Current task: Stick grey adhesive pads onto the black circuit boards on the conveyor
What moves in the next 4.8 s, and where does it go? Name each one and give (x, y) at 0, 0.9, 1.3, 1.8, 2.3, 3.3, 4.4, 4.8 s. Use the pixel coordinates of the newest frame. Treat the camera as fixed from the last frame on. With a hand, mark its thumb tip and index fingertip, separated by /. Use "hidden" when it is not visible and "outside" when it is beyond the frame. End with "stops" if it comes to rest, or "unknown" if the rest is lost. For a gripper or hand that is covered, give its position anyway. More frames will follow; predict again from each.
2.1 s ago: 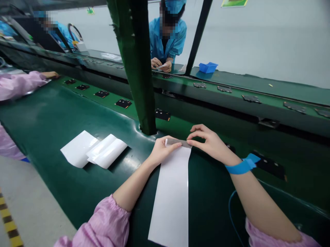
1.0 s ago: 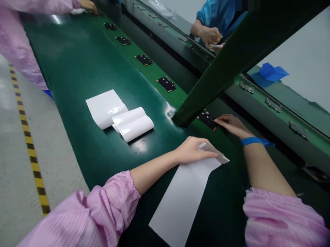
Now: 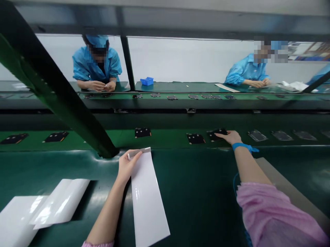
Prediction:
white backing sheet with grey adhesive pads: (148, 196) (149, 196) (149, 198) (147, 197) (143, 198) (143, 196) (143, 190) (144, 191)
black circuit board: (202, 139) (237, 136) (237, 136) (237, 136) (237, 136) hidden hidden hidden
black circuit board: (195, 139) (199, 133) (204, 136) (204, 136) (204, 136) hidden hidden hidden
black circuit board: (143, 132) (143, 132) (157, 133) (168, 132) (154, 146) stops
black circuit board: (113, 139) (113, 139) (113, 139) (113, 139) (113, 139) (126, 140) (172, 166) (172, 166)
left hand: (142, 152)/(141, 152) (142, 152)/(141, 152) (142, 152)/(142, 152) (142, 152)/(141, 152) (142, 152)/(141, 153) (141, 151)/(141, 152) (134, 148)/(134, 151) (138, 150)/(139, 151)

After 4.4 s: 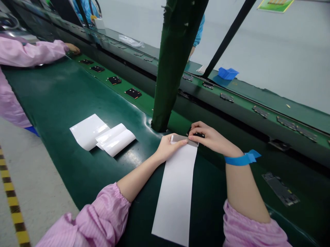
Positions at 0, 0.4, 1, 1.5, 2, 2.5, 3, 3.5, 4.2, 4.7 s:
white backing sheet with grey adhesive pads: (176, 189) (175, 190) (173, 187) (172, 189) (170, 193) (172, 194) (173, 195) (173, 197) (172, 197) (171, 195)
black circuit board: (151, 94) (151, 94) (151, 94) (151, 94) (177, 123) (238, 164) (263, 177) (278, 194) stops
black circuit board: (133, 93) (133, 93) (133, 93) (133, 93) (133, 93) (133, 93) (133, 93) (133, 93) (257, 150) (252, 182)
left hand: (188, 140)/(183, 142) (191, 145)/(188, 145) (192, 147)/(191, 147) stops
right hand: (189, 136)/(190, 140) (177, 116)/(177, 120) unknown

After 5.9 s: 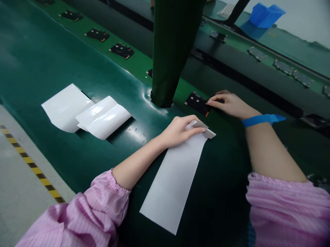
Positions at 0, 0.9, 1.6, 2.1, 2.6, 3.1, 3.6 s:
black circuit board: (199, 104) hidden hidden (255, 139) stops
black circuit board: (150, 73) (150, 73) (150, 73) (150, 73) (150, 73) (206, 103) (307, 165)
left hand: (206, 129)/(205, 129) (206, 126)/(203, 126) (207, 126)/(201, 126) (206, 124)/(202, 124) (205, 125)/(202, 125) (206, 125)/(201, 126) (205, 123)/(199, 123)

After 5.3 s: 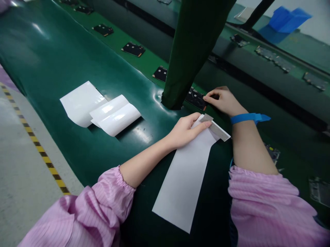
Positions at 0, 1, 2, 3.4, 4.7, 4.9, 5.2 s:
white backing sheet with grey adhesive pads: (186, 173) (187, 176) (186, 176) (184, 180) stops
black circuit board: (196, 99) (236, 120) outside stops
black circuit board: (161, 73) (161, 73) (161, 73) (238, 113) outside stops
right hand: (201, 98)/(204, 95) (229, 103)/(236, 106) (204, 96)/(207, 100) (241, 109)/(245, 104) (216, 107)/(215, 111) (207, 97)/(206, 101) (199, 92)/(200, 97)

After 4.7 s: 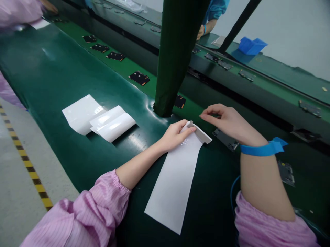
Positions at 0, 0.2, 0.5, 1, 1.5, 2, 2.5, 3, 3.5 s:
black circuit board: (179, 102) (179, 102) (179, 102) (186, 107) (205, 109) (220, 132) (220, 132) (220, 132) hidden
right hand: (199, 115)/(199, 118) (192, 106)/(192, 110) (186, 103)/(188, 106) (193, 106)/(195, 100) (210, 111)/(218, 105) (209, 107)/(211, 108) (190, 121)/(192, 126) (189, 120)/(191, 124) (187, 105)/(190, 109)

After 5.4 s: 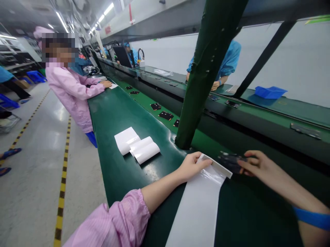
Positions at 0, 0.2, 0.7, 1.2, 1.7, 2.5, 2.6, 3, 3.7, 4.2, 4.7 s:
white backing sheet with grey adhesive pads: (199, 204) (197, 208) (202, 211) (202, 218) (200, 219) (201, 220) (200, 220) (202, 219) (201, 221) (201, 219) (198, 220)
black circuit board: (231, 163) (265, 189) outside stops
left hand: (212, 161)/(207, 163) (215, 163)/(207, 161) (207, 155)/(201, 150) (212, 160)/(208, 159) (211, 161)/(208, 160) (214, 163)/(207, 157) (215, 166)/(209, 158) (213, 161)/(209, 159) (217, 168)/(213, 165) (216, 167)/(213, 165) (216, 165)/(211, 163)
right hand: (236, 158)/(242, 157) (246, 163)/(254, 162) (213, 160)/(213, 156) (213, 161)/(213, 164) (216, 162)/(221, 171) (218, 161)/(224, 172) (215, 161)/(221, 171) (222, 160)/(224, 163) (231, 152)/(231, 154) (239, 154)/(243, 150) (220, 164)/(221, 169)

